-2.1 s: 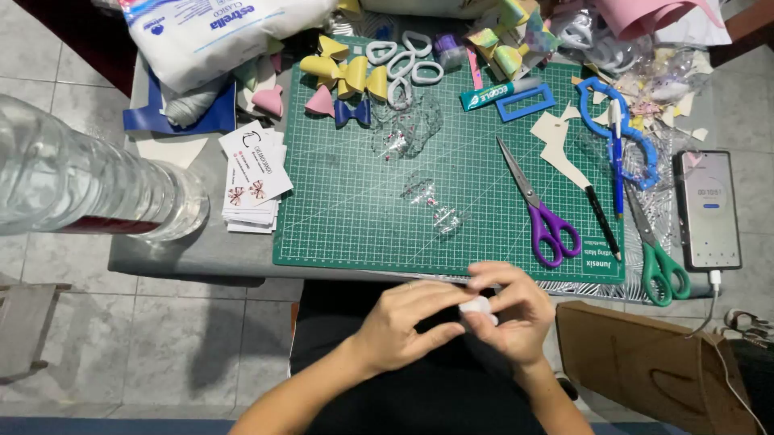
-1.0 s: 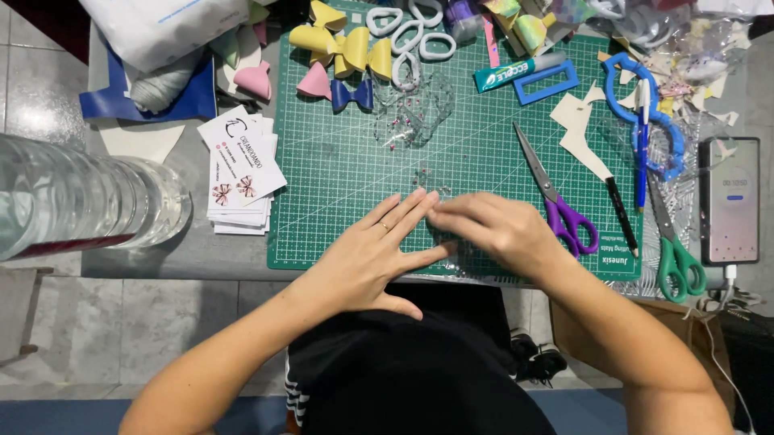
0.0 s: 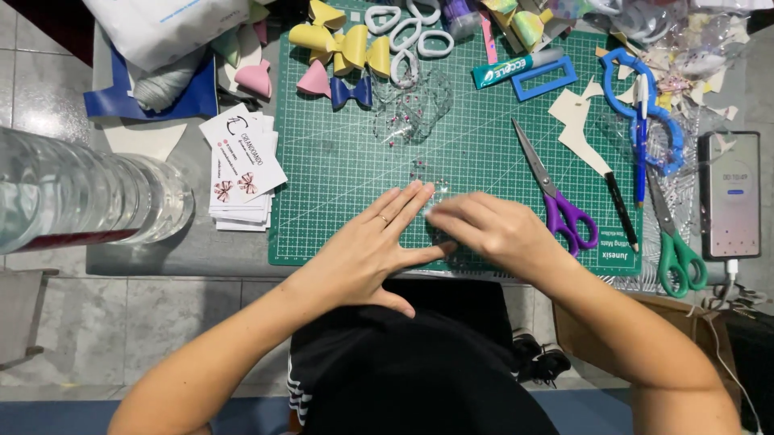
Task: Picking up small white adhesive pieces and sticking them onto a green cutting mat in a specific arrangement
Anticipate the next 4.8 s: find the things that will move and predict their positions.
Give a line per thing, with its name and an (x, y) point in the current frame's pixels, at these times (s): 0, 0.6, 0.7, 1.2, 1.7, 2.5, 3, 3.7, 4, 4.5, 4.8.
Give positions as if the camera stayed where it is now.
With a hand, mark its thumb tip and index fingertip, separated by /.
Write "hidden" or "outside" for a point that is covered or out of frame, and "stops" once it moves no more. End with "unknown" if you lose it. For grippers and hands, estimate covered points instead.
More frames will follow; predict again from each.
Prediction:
white cotton wad: hidden (452, 223) (461, 238) (458, 219) (449, 213) (430, 225) (446, 250) (478, 247) (446, 217) (433, 210) (431, 218)
left hand: (411, 321)/(449, 250) (406, 319)/(457, 248) (406, 320)/(455, 248) (408, 308)/(455, 234) (408, 312)/(451, 242) (410, 315)/(441, 244) (425, 277)/(444, 229) (423, 293)/(433, 252) (437, 323)/(442, 256) (437, 299)/(437, 248) (432, 297)/(432, 250)
right hand: (445, 218)/(435, 216) (471, 234)/(460, 229) (481, 256)/(471, 246) (477, 233)/(466, 226) (467, 219)/(453, 211) (444, 236)/(441, 229) (461, 253)/(453, 255) (495, 254)/(490, 249) (461, 220)/(452, 219) (451, 212)/(444, 215) (448, 221)/(437, 225)

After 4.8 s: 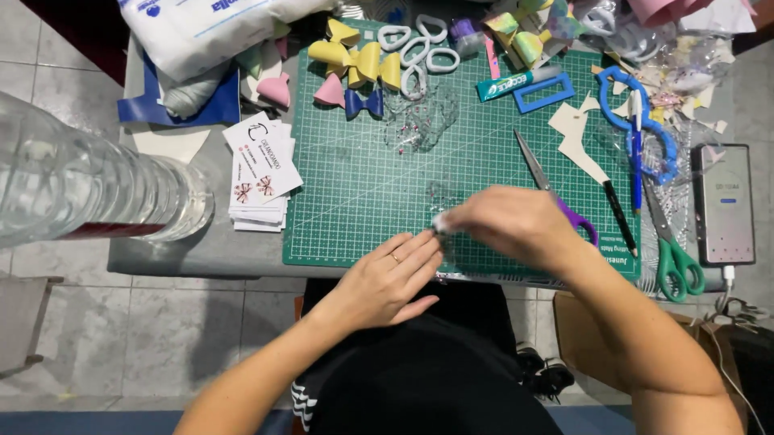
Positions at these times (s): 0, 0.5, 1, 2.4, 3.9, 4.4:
white cotton wad: (440, 222) (446, 165) (430, 179) (423, 196) (449, 207) (452, 198)
left hand: (441, 298)/(441, 254) (443, 303)/(445, 248) (455, 308)/(451, 234) (455, 310)/(453, 235) (453, 291)/(447, 221) (452, 289)/(445, 212)
right hand: (456, 226)/(446, 228) (462, 172)/(451, 166) (444, 182)/(438, 185) (437, 199)/(430, 203) (463, 212)/(455, 210) (471, 205)/(460, 198)

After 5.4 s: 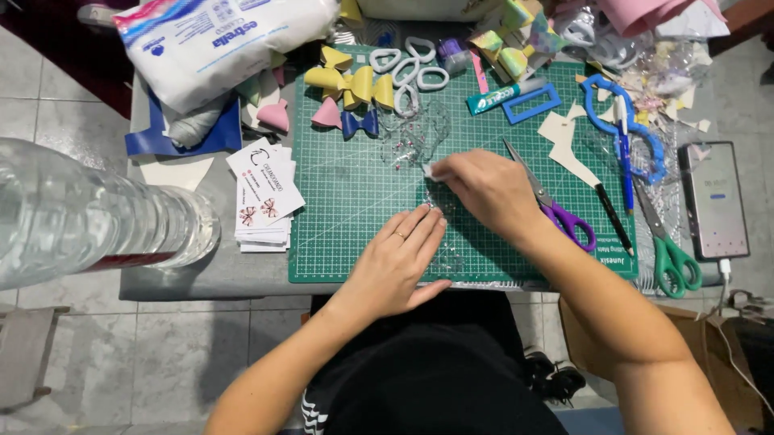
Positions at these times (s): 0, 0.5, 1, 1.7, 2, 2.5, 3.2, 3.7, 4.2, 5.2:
white cotton wad: (431, 172) (513, 203) (485, 268) (467, 233) (448, 192) (441, 181) (447, 189) (468, 212) (446, 217) (436, 250)
left hand: (454, 287)/(444, 222) (435, 213)/(441, 216) (438, 191)/(442, 193) (451, 273)/(455, 245) (439, 276)/(452, 244) (440, 285)/(448, 244) (441, 287)/(451, 245) (446, 261)/(446, 196) (441, 270)/(448, 202) (440, 241)/(444, 213)
right hand: (445, 174)/(436, 171) (504, 208)/(515, 201) (482, 276)/(490, 265) (470, 236)/(465, 231) (463, 197)/(451, 194) (456, 180)/(444, 176) (463, 195)/(453, 192) (481, 220)/(471, 215) (459, 217)/(449, 215) (449, 256)/(442, 252)

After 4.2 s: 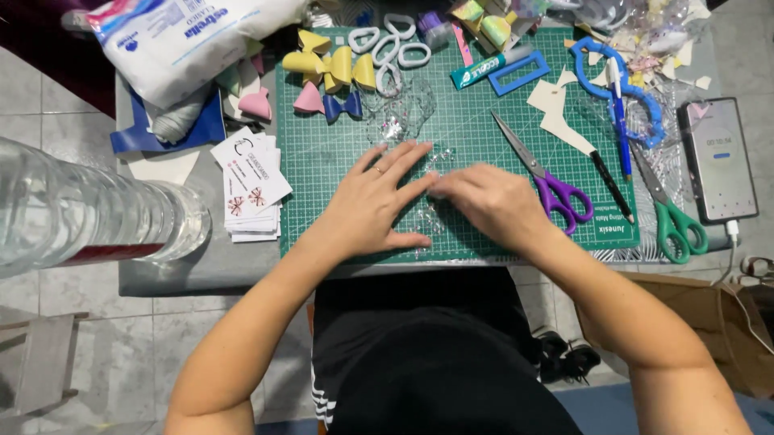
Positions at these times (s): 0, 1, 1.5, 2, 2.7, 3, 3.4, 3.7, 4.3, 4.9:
white cotton wad: (433, 192) (424, 225) (450, 233) (432, 269) (440, 199) (437, 258) (435, 253) (430, 254) (434, 253) (471, 255)
clear confetti plastic bow cutout: (437, 191) (438, 200) (438, 200) (436, 199) (437, 196) (436, 195) (435, 199) (434, 197) (436, 194) (419, 191)
left hand: (432, 246)/(435, 178) (428, 217)/(433, 189) (432, 216)/(436, 170) (428, 207)/(434, 173) (429, 217)/(435, 186) (429, 215)/(433, 185) (429, 216)/(434, 183) (429, 215)/(433, 183) (437, 225)/(431, 179) (415, 234)/(417, 186)
right hand: (447, 192)/(436, 190) (437, 231)/(430, 228) (460, 237)/(469, 235) (442, 265)/(442, 268) (450, 205)/(453, 195) (446, 263)/(438, 258) (444, 252)/(442, 251) (440, 256)/(440, 258) (437, 252)/(435, 251) (488, 257)/(492, 258)

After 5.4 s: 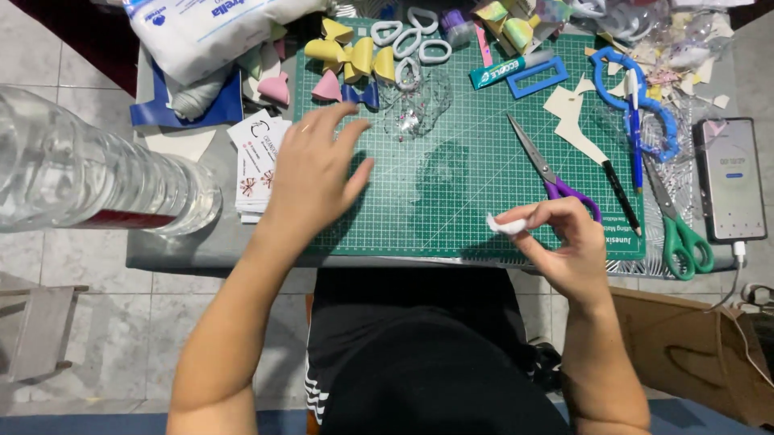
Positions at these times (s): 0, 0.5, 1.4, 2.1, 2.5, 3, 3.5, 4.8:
white cotton wad: (507, 225) (535, 237) (482, 198) (454, 193) (436, 207) (431, 203) (439, 202) (478, 181)
clear confetti plastic bow cutout: (382, 181) (331, 176) stops
clear confetti plastic bow cutout: (415, 105) (465, 93) (450, 190) (443, 195) (441, 198) (434, 206) (437, 207) (453, 196)
left hand: (367, 158)/(366, 123) (471, 103)/(458, 103) (445, 217)/(427, 204) (444, 237)/(442, 212) (440, 241)/(437, 216) (441, 242)/(433, 221) (439, 241)/(435, 216) (442, 247)/(441, 217)
right hand: (505, 229)/(531, 226) (537, 243)/(559, 240) (478, 205)/(507, 194) (456, 201)/(465, 195) (446, 202)/(440, 202) (443, 199)/(445, 205) (449, 200)/(449, 199) (487, 187)/(494, 189)

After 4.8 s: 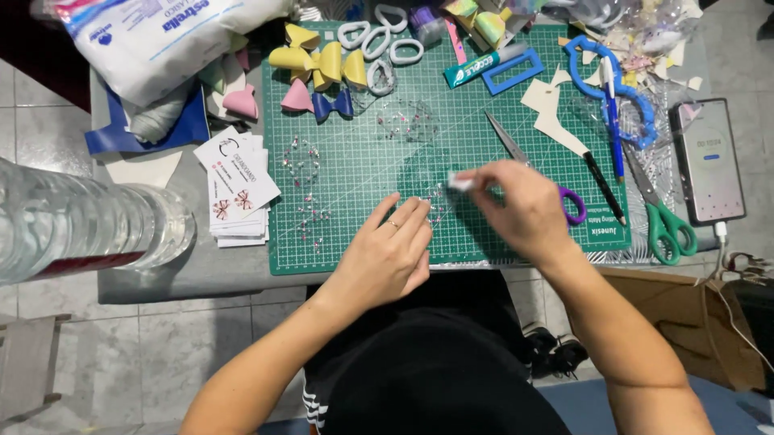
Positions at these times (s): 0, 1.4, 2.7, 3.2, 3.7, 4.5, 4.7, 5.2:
white cotton wad: (460, 182) (440, 219) (430, 228) (477, 166) (448, 210) (442, 223) (445, 218) (468, 223)
clear confetti plastic bow cutout: (434, 203) (439, 213) (433, 213) (431, 208) (456, 201) stops
left hand: (429, 254)/(425, 224) (429, 265)/(426, 203) (423, 262)/(421, 195) (416, 267)/(428, 199) (444, 236)/(449, 157) (449, 257)/(450, 159) (451, 254)/(457, 164) (452, 253)/(465, 173)
right hand: (469, 188)/(476, 190) (450, 221)/(446, 217) (439, 231)/(437, 231) (482, 172)/(494, 166) (456, 211)/(460, 208) (457, 223)/(447, 217) (457, 219)/(450, 215) (477, 224)/(476, 221)

